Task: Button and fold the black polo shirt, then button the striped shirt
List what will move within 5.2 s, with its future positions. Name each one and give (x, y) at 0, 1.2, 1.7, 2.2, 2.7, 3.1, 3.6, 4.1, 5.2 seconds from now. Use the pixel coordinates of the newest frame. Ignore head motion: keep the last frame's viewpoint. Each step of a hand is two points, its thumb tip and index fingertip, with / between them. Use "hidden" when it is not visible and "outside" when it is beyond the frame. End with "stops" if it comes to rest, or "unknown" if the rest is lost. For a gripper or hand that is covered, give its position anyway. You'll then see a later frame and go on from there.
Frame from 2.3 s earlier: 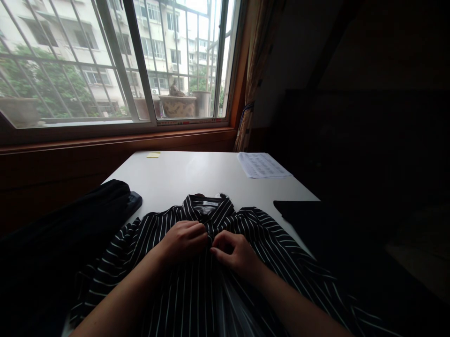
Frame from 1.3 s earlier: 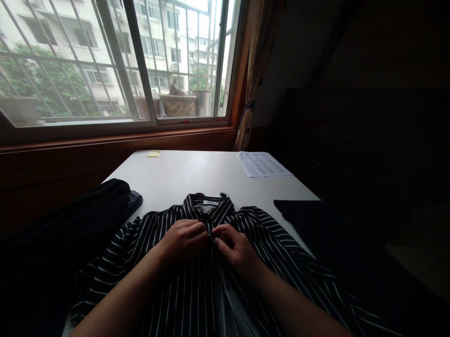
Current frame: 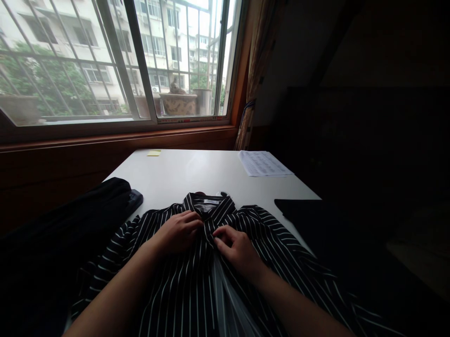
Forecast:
left hand: (196, 230)/(205, 228) (193, 221)/(199, 221) (196, 237)/(211, 239) (198, 243)/(212, 245) (197, 239)/(210, 240) (198, 237)/(208, 233) (199, 238)/(210, 236) (199, 239)/(214, 236) (209, 239)/(210, 239)
right hand: (216, 240)/(213, 238) (210, 249)/(211, 232) (209, 251)/(211, 231) (209, 252)/(211, 231) (209, 252)/(211, 232) (209, 252)/(212, 232) (210, 252)/(212, 231) (208, 256)/(212, 230) (209, 250)/(212, 230)

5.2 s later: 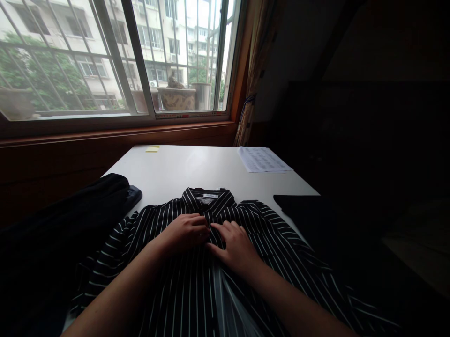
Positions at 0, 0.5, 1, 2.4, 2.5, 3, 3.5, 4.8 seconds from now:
left hand: (208, 234)/(209, 234) (205, 231)/(208, 234) (209, 235)/(211, 233) (209, 234)/(213, 232) (209, 233)/(212, 233) (208, 229)/(211, 227) (207, 218)/(210, 216) (202, 245)/(209, 242)
right hand: (209, 245)/(212, 226) (218, 233)/(211, 226) (218, 235)/(211, 226) (223, 231)/(218, 233) (225, 232)/(220, 235) (223, 230)/(219, 236) (224, 217)/(218, 222) (220, 238)/(221, 240)

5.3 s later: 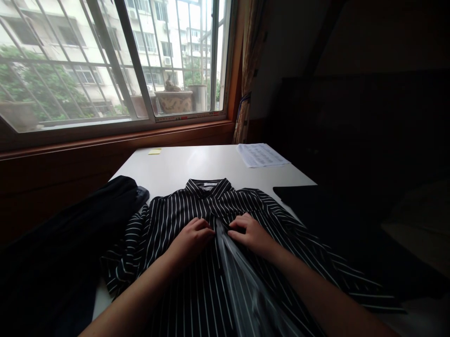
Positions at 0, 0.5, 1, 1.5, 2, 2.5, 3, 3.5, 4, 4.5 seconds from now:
left hand: (212, 237)/(217, 236) (212, 236)/(213, 237) (214, 234)/(217, 236) (216, 237)/(217, 238) (218, 239)/(216, 242) (217, 239)/(215, 243) (217, 238)/(212, 245) (217, 238)/(222, 235) (216, 239)/(218, 239) (217, 240)/(217, 240)
right hand: (230, 232)/(229, 233) (231, 226)/(230, 225) (224, 232)/(221, 233) (224, 231)/(221, 232) (224, 232)/(221, 233) (226, 233)/(219, 232) (222, 235)/(219, 233) stops

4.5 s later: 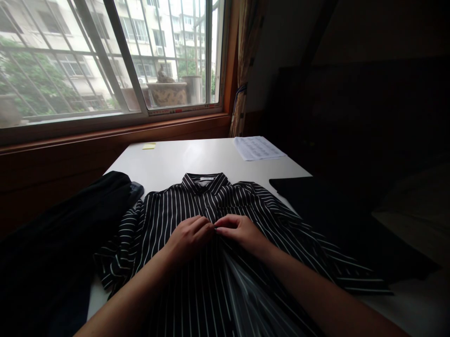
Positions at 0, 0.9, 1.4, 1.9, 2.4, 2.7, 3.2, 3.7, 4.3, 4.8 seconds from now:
left hand: (213, 232)/(213, 233) (211, 226)/(213, 224) (208, 225)/(212, 223) (207, 225)/(212, 223) (207, 226)/(211, 223) (207, 226)/(211, 223) (207, 225)/(211, 224) stops
right hand: (217, 230)/(214, 226) (217, 230)/(213, 224) (215, 234)/(216, 227) (215, 237)/(216, 235) (215, 238)/(216, 236) (215, 238)/(216, 236) (215, 237)/(216, 237) (216, 235)/(216, 237) (219, 228)/(213, 222) (219, 229)/(213, 224)

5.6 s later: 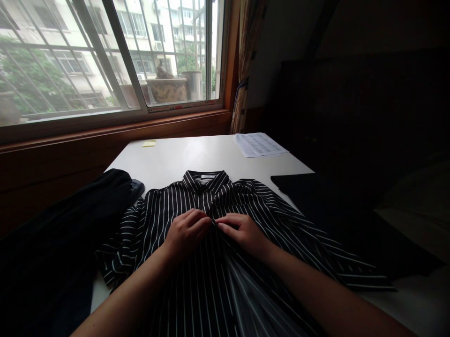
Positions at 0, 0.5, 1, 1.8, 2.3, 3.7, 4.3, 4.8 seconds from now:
left hand: (209, 224)/(212, 224) (210, 226)/(214, 224) (209, 226)/(214, 226) (213, 234)/(218, 220) (210, 233)/(215, 218) (208, 231)/(213, 231) (210, 234)/(219, 230) (206, 227)/(216, 222)
right hand: (219, 226)/(213, 224) (218, 226)/(212, 224) (217, 229)/(216, 227) (218, 232)/(218, 223) (220, 241)/(216, 215) stops

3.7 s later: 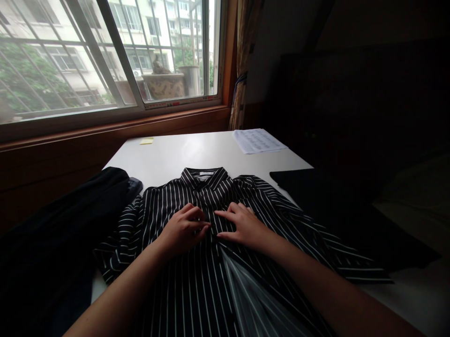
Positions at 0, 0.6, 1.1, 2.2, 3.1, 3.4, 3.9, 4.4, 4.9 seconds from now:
black shirt with white stripes: (214, 241) (214, 241) (214, 240) (214, 241) (214, 241) (213, 241) (215, 240) (215, 237) (213, 223)
left hand: (207, 228)/(212, 227) (209, 230)/(218, 226) (205, 224)/(215, 219) (206, 228)/(217, 224) (209, 231)/(220, 226) (208, 231)/(221, 227) (205, 229)/(217, 222) (204, 225)/(216, 219) (197, 211)/(212, 205)
right hand: (219, 236)/(215, 212) (219, 236)/(215, 212) (219, 236)/(215, 212) (219, 236)/(215, 212) (219, 236)/(215, 212) (219, 236)/(215, 212) (219, 229)/(215, 211) (220, 222)/(216, 207) (222, 200)/(215, 195)

